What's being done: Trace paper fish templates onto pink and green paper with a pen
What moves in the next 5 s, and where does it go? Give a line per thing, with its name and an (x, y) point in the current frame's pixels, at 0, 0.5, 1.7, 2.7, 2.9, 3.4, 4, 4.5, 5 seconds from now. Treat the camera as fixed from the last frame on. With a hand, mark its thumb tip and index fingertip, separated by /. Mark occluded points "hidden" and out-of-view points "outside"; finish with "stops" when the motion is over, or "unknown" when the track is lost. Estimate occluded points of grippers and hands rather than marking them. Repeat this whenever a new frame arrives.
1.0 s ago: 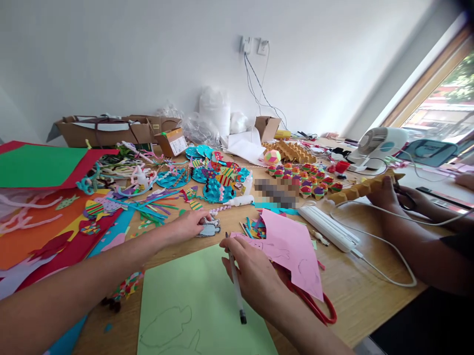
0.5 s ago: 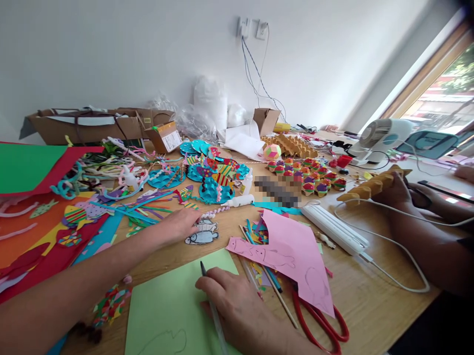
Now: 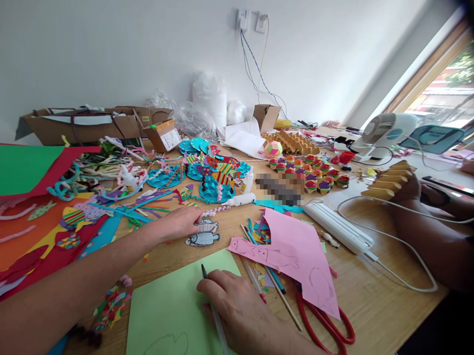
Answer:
clear pen with black ends: (216, 315) (216, 309) (236, 302) (193, 324) (193, 325) (194, 326) stops
slender white paper fish template: (207, 227) (208, 225) (156, 305) (152, 318) (151, 318) (151, 323) (151, 323) (152, 320) (155, 316)
left hand: (197, 228)/(197, 225) (208, 226)/(203, 226) (143, 298)/(156, 292) (139, 314)/(150, 307) (133, 312)/(136, 314) (115, 326)/(132, 336) (116, 325)/(143, 334) (122, 320)/(144, 331) (124, 325)/(154, 332)
right hand: (207, 307)/(201, 298) (210, 306)/(200, 298) (210, 281)/(205, 278) (175, 309)/(167, 306) (174, 311)/(166, 306) (174, 310)/(167, 305) (174, 311)/(168, 308) (176, 311)/(171, 307) (177, 312)/(171, 310)

